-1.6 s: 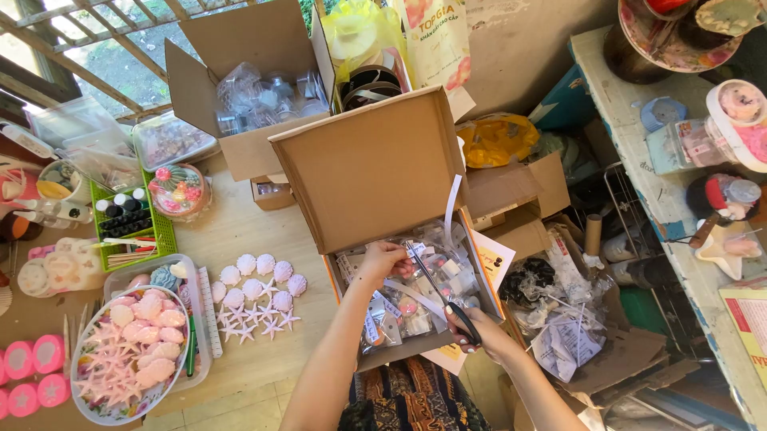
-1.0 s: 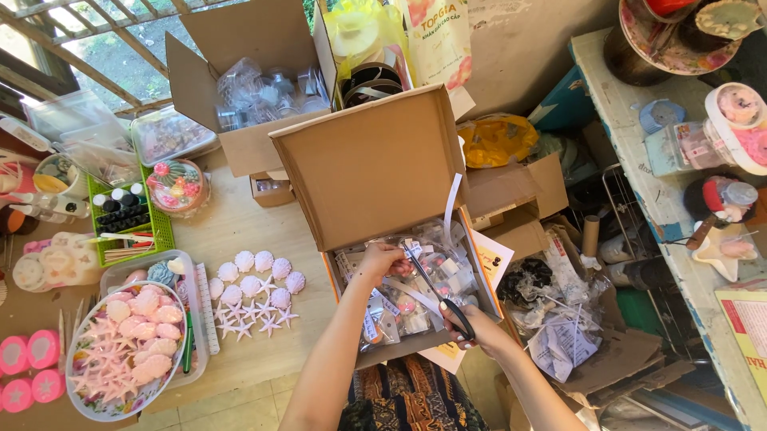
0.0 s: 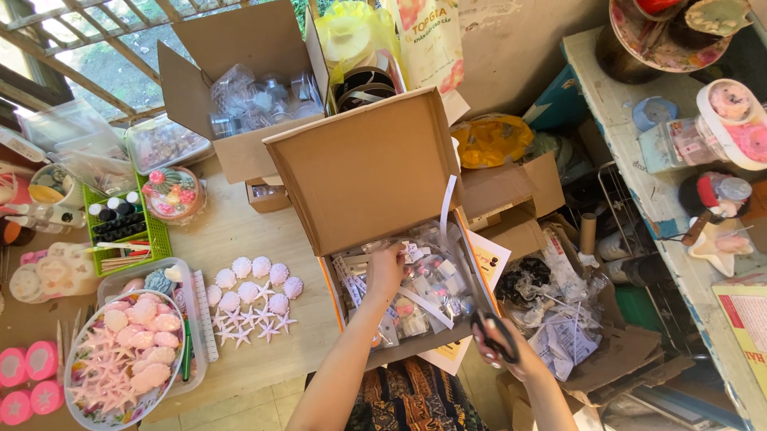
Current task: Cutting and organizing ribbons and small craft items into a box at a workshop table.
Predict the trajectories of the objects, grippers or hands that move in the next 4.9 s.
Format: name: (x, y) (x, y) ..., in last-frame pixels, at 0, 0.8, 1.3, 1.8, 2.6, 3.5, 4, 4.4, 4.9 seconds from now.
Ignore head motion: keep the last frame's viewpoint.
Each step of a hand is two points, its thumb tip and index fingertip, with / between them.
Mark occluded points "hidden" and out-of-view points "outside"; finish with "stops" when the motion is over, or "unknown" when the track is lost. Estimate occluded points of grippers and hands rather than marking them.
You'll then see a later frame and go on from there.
black-handled scissors: (482, 311) (494, 294) (488, 251) (523, 260) (530, 296) (460, 310) stops
long printed label strips: hidden hidden hidden hidden hidden (432, 279) (416, 304) (359, 332) (349, 342)
curved white paper strip: (447, 206) (447, 206) (447, 206) (447, 206) (470, 199) (398, 263) stops
left hand: (401, 255)/(403, 248) (417, 270)/(398, 238) (409, 271)/(390, 242) (440, 285)/(443, 266) (455, 268)/(463, 257) (298, 295)/(290, 283) (281, 279)/(286, 269) (309, 254)/(332, 260) (323, 256)/(354, 289)
right hand: (485, 322)/(482, 344) (496, 316)/(512, 312) (486, 275)/(501, 263) (509, 287)/(529, 287) (519, 326)/(528, 322) (418, 305)/(416, 298) (406, 303)/(411, 298) (372, 337)/(371, 335) (368, 344)/(361, 342)

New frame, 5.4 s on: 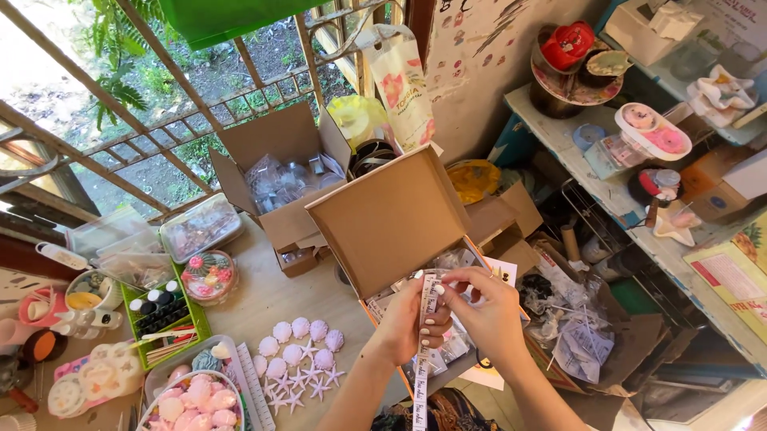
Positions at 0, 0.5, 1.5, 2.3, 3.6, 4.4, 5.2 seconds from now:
long printed label strips: (424, 341) (458, 260) (401, 284) (416, 345) (417, 352) (420, 360) (418, 394)
left hand: (422, 274)/(446, 301) (398, 261)/(419, 281) (293, 268)/(347, 257) (438, 299)/(450, 310) (447, 308)/(459, 320) (456, 336)/(463, 346) (450, 367)/(458, 377)
right hand: (444, 290)/(447, 279) (512, 258)/(517, 255) (478, 294)/(480, 289) (469, 298)/(465, 284) (472, 308)/(469, 293) (479, 336)/(472, 331) (474, 364)/(467, 357)

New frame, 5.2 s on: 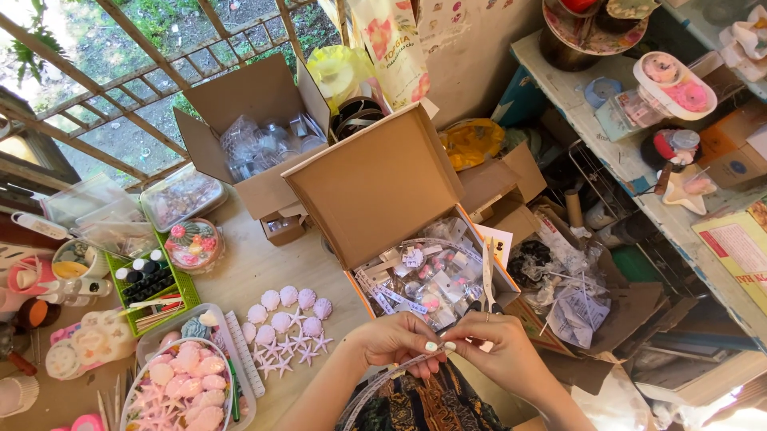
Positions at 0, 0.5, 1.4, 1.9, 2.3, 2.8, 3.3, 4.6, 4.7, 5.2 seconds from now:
black-handled scissors: (488, 283) (488, 283) (493, 283) (482, 296) (449, 273) (447, 270) (448, 268) (439, 217) (436, 217) (445, 218)
long printed label strips: (395, 371) (426, 335) (397, 281) (397, 268) (399, 264) (400, 263) (401, 265) (416, 269) (414, 268) (412, 263)
left hand: (431, 345)/(440, 354) (441, 321)/(446, 334) (405, 279)/(407, 279) (403, 260)/(407, 267) (401, 262)/(407, 269) (403, 265)/(407, 270) (403, 266)/(407, 272) (414, 274)/(407, 245) (412, 273)/(407, 248) (405, 270)/(407, 271)
right hand: (453, 345)/(447, 338) (461, 319)/(457, 312) (472, 318)/(496, 321) (475, 318)/(476, 337) (450, 302)/(459, 320) (448, 303)/(459, 320) (449, 304)/(463, 321) (425, 263)/(431, 258) (424, 262)/(430, 257) (428, 258)/(435, 256)

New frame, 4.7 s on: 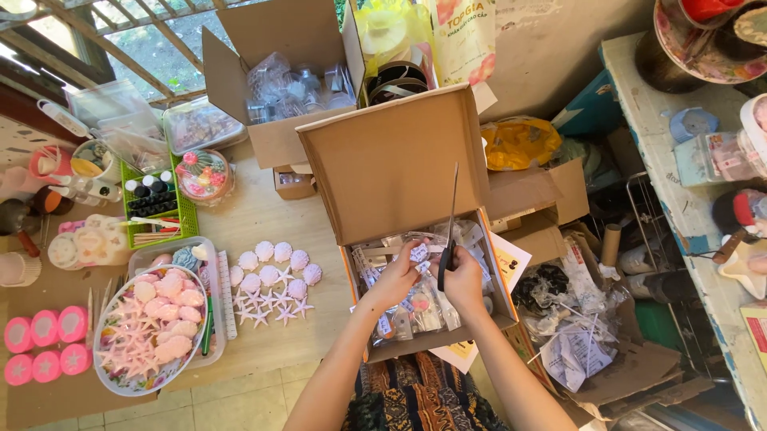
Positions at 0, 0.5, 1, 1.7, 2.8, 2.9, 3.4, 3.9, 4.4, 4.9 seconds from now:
black-handled scissors: (449, 235) (459, 238) (441, 310) (440, 300) (440, 299) (448, 298) (459, 241) (459, 262) (440, 298) (439, 297)
long printed label strips: (419, 267) (420, 261) (409, 251) (415, 253) (413, 252) (411, 255) (425, 266) (414, 254) stops
left hand: (415, 272)/(419, 244) (410, 265)/(413, 267) (405, 252)/(407, 257) (410, 254)/(413, 261) (409, 257)/(413, 261) (408, 259)/(413, 263) (419, 269)/(427, 257) (408, 257)/(412, 256) stops
right hand: (432, 264)/(440, 260) (437, 261)/(446, 261) (442, 321)/(448, 345) (444, 315)/(450, 337) (444, 315)/(450, 335) (444, 315)/(449, 329) (436, 268)/(445, 265) (451, 282)/(452, 297) (443, 313)/(447, 333) (443, 313)/(448, 333)

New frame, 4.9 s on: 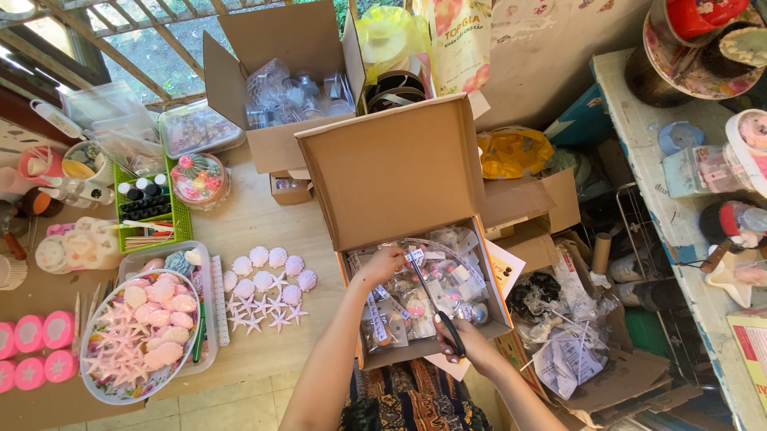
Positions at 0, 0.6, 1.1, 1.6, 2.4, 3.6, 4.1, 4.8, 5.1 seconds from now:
black-handled scissors: (433, 304) (435, 302) (434, 300) (450, 293) (458, 240) (433, 301) (434, 302) (437, 300) (463, 263)
long printed label strips: (411, 256) (412, 257) (403, 256) (396, 256) (419, 271) (413, 255) (412, 258) (406, 260) (416, 270)
left hand: (405, 260)/(407, 267) (407, 260)/(408, 268) (400, 260)/(402, 266) (391, 259)/(392, 245) (411, 275)/(414, 277) (406, 260)/(408, 265) (406, 263)/(408, 269) (402, 263)/(405, 270) (412, 276)/(410, 244)
right hand: (437, 320)/(443, 340) (437, 317)/(445, 338) (439, 315)/(447, 338) (467, 293)/(461, 325) (434, 268)/(442, 264) (435, 315)/(442, 336) (436, 315)/(443, 336) (445, 309)/(448, 336) (439, 291)/(446, 288)

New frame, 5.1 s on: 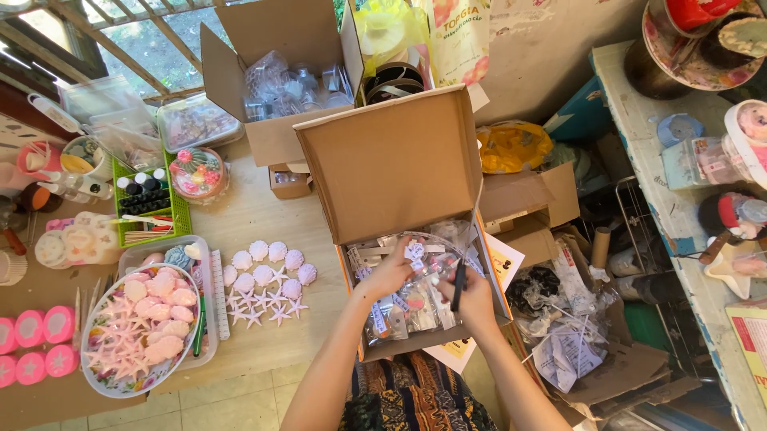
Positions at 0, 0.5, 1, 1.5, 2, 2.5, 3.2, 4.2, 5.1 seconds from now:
black-handled scissors: (463, 256) (461, 240) (443, 302) (440, 296) (438, 294) (436, 294) (449, 286) (469, 242) (443, 297)
long printed label strips: (416, 265) (426, 270) (408, 242) (417, 249) (416, 253) (413, 256) (399, 256) (432, 264) (418, 250)
left hand: (411, 270)/(409, 239) (417, 274)/(421, 279) (400, 246)/(404, 250) (408, 251)/(411, 255) (408, 255)/(412, 260) (407, 259)/(408, 265) (391, 260)/(400, 254) (422, 271)/(425, 277) (412, 255)/(415, 263)
right hand: (438, 284)/(445, 282) (438, 266)/(446, 264) (447, 317)/(451, 339) (441, 310)/(448, 330) (441, 307)/(449, 330) (438, 306)/(448, 328) (465, 289)/(461, 320) (444, 266)/(451, 262) (447, 310)/(453, 331)

